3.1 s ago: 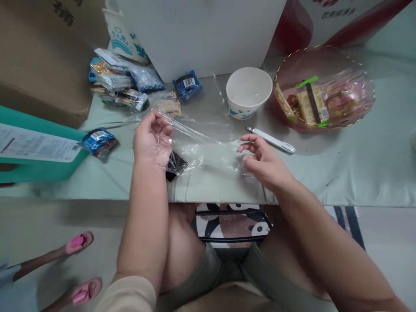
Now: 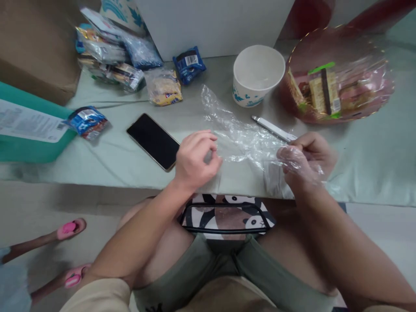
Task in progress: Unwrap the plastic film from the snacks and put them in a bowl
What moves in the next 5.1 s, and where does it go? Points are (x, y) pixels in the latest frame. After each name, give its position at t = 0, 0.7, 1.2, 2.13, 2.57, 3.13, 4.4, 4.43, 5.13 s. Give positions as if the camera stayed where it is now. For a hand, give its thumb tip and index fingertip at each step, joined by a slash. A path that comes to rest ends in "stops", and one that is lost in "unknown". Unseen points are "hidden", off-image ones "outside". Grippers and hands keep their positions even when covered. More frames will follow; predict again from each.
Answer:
clear plastic film: (250, 145) (216, 154) (213, 153) (216, 153) (221, 154) (225, 151) (226, 153) stops
left hand: (214, 153)/(217, 156) (181, 148)/(175, 136) (162, 121)/(170, 130) (187, 156)/(191, 148) (175, 163)/(186, 136) (182, 138)/(176, 139) (187, 144)/(178, 160) (187, 143)/(178, 159) (191, 135)/(187, 143)
right hand: (282, 148)/(289, 161) (260, 170)/(268, 177) (256, 171)/(264, 178) (250, 171)/(266, 178) (262, 156)/(259, 168) (269, 149)/(266, 168) (262, 150)/(274, 174) (262, 149)/(274, 174) (265, 157)/(287, 176)

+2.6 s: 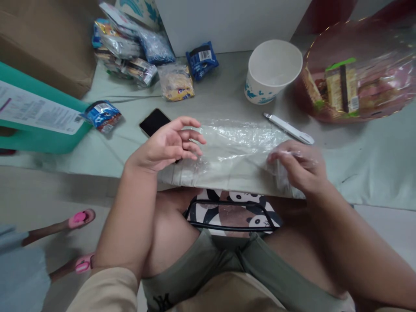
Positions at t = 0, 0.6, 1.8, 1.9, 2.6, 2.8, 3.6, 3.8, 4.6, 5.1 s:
clear plastic film: (234, 149) (238, 146) (238, 149) (237, 149) (238, 149) (248, 149) (251, 150) (251, 159) (316, 152) (265, 127)
left hand: (190, 155)/(200, 130) (196, 132)/(190, 133) (199, 138)/(190, 154) (199, 137)/(189, 153) (202, 130)/(198, 138) (206, 128)/(202, 123) (211, 119)/(212, 120) (210, 121)/(211, 122) (286, 188)/(300, 149) (248, 135)/(254, 131)
right hand: (276, 152)/(271, 165) (284, 145)/(279, 164) (274, 146)/(286, 172) (275, 146)/(285, 171) (276, 154)/(298, 175) (308, 137)/(316, 143) (224, 185)/(220, 162) (240, 183)/(226, 170) (301, 151)/(305, 148) (279, 131)/(282, 139)

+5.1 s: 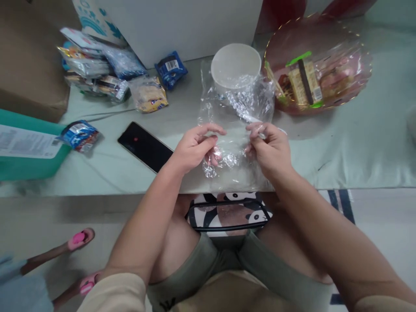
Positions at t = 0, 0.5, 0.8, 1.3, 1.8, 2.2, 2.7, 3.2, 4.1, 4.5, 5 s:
clear plastic film: (234, 130) (231, 150) (231, 156) (221, 148) (227, 150) (223, 137) (229, 137) (227, 145) (225, 145) (226, 154) (223, 153)
left hand: (220, 139)/(225, 135) (207, 144)/(213, 146) (202, 143)/(211, 142) (205, 148)/(205, 132) (220, 143)/(217, 142) (212, 135)/(210, 134) (212, 142)/(212, 130) (220, 148)/(220, 143) (211, 149)/(211, 134) (210, 140)/(217, 128) (218, 147)/(223, 148)
right hand: (247, 132)/(253, 139) (240, 146)/(251, 154) (256, 135)/(255, 143) (238, 143)/(250, 120) (235, 145)/(241, 135) (233, 149)/(240, 144) (240, 140)/(247, 129) (235, 145)/(246, 147) (243, 153)/(245, 134) (229, 165)/(232, 169) (226, 154)/(230, 140)

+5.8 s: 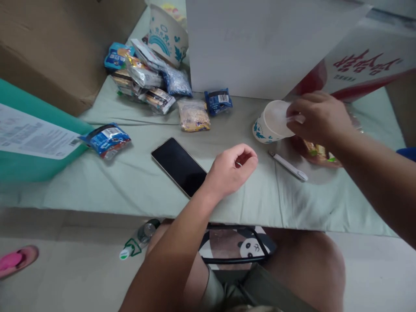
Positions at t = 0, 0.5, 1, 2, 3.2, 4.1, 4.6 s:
clear plastic film: (286, 117) hidden hidden hidden (285, 131) stops
blue snack packets: (218, 101) (218, 101) (218, 101) (270, 164) (248, 161) (245, 160) (245, 156)
clear plastic film: hidden hidden hidden (265, 170) (256, 165) (253, 164) (252, 159)
white utility knife: (289, 166) (289, 166) (289, 166) (289, 166) (285, 171) (282, 183) (293, 175)
left hand: (256, 159)/(255, 163) (257, 159)/(257, 164) (242, 154)/(243, 159) (259, 167)/(254, 156) (256, 172)/(257, 151) (253, 169)/(248, 152) (253, 170)/(254, 148)

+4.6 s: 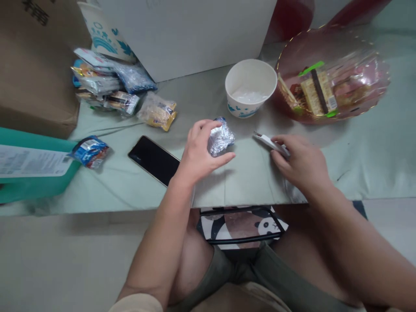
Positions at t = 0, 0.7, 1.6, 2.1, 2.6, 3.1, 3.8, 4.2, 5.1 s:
blue snack packets: (220, 137) (221, 145) (233, 150) (233, 146) (230, 144) (229, 141) (234, 148) (238, 151) (234, 151)
clear plastic film: (221, 139) (221, 144) (216, 142) (212, 139) (229, 144) (229, 141) (232, 153) (231, 165) (233, 171)
white utility knife: (274, 146) (292, 141) stops
left hand: (226, 151)/(220, 127) (212, 136)/(215, 140) (199, 131)/(195, 137) (186, 129)/(182, 133) (187, 131)/(184, 122) (204, 135)/(203, 141) (216, 170)/(213, 173) (206, 189)/(200, 196) (210, 155)/(208, 159)
right hand: (274, 151)/(270, 142) (242, 154)/(239, 146) (242, 156)/(234, 139) (260, 145)/(261, 146) (308, 129)/(298, 126) (271, 140)/(265, 137) (256, 165)/(253, 162) (259, 179)/(257, 148) (246, 165)/(240, 139)

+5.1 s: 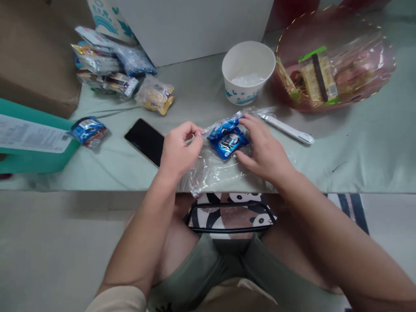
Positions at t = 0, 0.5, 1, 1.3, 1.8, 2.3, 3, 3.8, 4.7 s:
blue snack packets: (228, 137) (217, 143) (221, 144) (230, 131) (236, 130) (261, 116) (319, 84) stops
clear plastic film: (224, 156) (214, 161) (208, 165) (206, 166) (213, 165) (220, 159) (216, 160) (219, 150) (216, 143)
left hand: (202, 138)/(199, 142) (190, 130)/(189, 130) (187, 132)/(185, 139) (188, 130)/(183, 141) (200, 128)/(196, 138) (188, 131)/(179, 144) (187, 128)/(176, 150) (176, 115)/(174, 119) (140, 91)/(158, 109)
right hand: (239, 152)/(233, 125) (224, 150)/(214, 134) (221, 156)/(217, 128) (232, 143)/(226, 125) (238, 136)/(230, 121) unknown

